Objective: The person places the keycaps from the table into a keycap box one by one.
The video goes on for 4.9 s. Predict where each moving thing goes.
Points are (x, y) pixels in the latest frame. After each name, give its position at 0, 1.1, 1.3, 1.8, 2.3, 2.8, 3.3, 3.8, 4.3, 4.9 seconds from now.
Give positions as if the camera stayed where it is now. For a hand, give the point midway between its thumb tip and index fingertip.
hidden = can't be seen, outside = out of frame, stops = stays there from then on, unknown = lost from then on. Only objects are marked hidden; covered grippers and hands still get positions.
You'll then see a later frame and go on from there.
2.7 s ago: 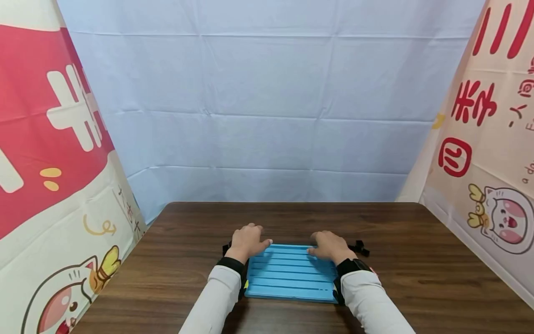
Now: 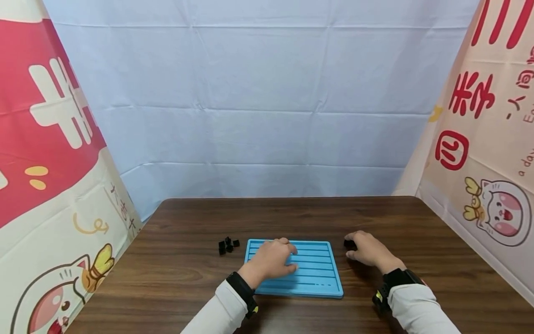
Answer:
black keycap: (362, 247) (362, 247) (362, 247) (362, 246) (361, 247) (358, 244) (352, 242) (346, 243) (342, 240) (336, 237)
left hand: (303, 259) (326, 279) (328, 282) (332, 284) (333, 284) (329, 282) (321, 280) (309, 279) (299, 276) (289, 274)
right hand: (351, 247) (369, 248) (368, 248) (365, 247) (366, 249) (361, 245) (354, 244) (348, 245) (342, 241) (338, 239)

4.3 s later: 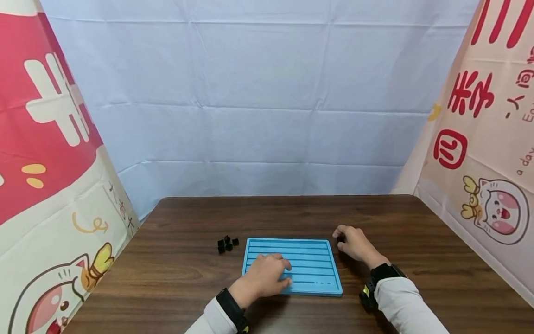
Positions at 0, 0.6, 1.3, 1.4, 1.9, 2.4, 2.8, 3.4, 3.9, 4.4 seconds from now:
black keycap: (341, 238) (336, 236) (332, 235) (330, 236) (327, 237) (325, 236) (319, 238) (311, 239) (308, 241) (300, 240)
left hand: (299, 275) (289, 273) (276, 270) (275, 269) (266, 266) (256, 265) (251, 269) (249, 279) stops
right hand: (342, 240) (337, 238) (334, 236) (332, 237) (328, 238) (327, 235) (323, 238) (316, 240) (313, 241) (306, 241)

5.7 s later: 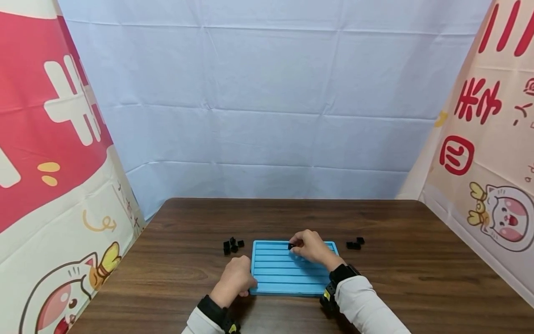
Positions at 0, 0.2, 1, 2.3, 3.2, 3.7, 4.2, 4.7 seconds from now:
black keycap: (291, 246) (288, 246) (275, 252) (260, 255) stops
right hand: (297, 248) (294, 248) (281, 254) (266, 257) stops

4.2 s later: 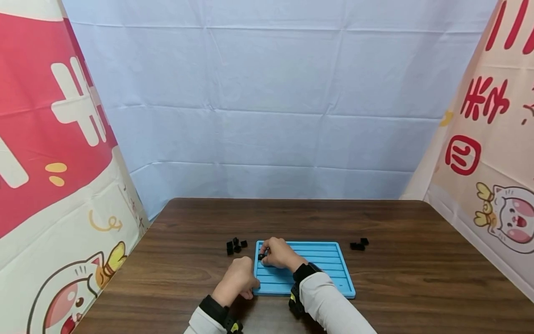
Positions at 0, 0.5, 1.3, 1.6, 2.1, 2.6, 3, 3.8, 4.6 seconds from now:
right hand: (267, 259) (267, 258) (275, 252) (281, 252) (295, 251) (309, 245) (317, 243) (342, 242) (356, 245)

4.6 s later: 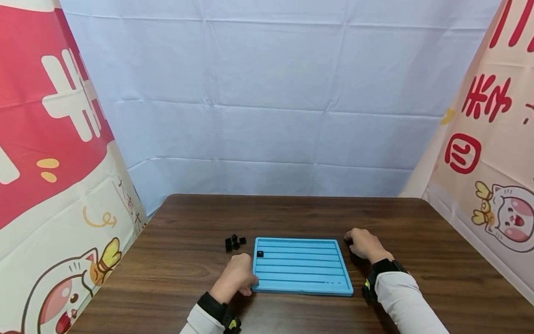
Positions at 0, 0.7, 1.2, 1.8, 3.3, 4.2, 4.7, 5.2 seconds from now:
black keycap: (349, 241) (349, 242) (350, 242) (348, 235) (340, 236) (339, 237) stops
right hand: (354, 242) (355, 244) (355, 243) (350, 240) (342, 238) stops

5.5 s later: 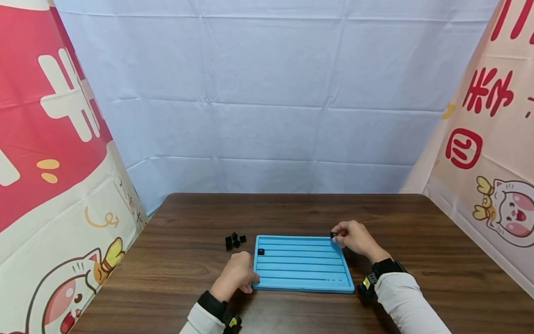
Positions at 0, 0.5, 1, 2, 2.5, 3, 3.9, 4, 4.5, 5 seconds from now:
black keycap: (333, 236) (326, 237) (317, 239) (295, 241) (289, 243) (284, 245) (273, 249) (272, 250) stops
right hand: (340, 236) (332, 237) (322, 240) (301, 242) (294, 245) (290, 247) (279, 251) (277, 251) stops

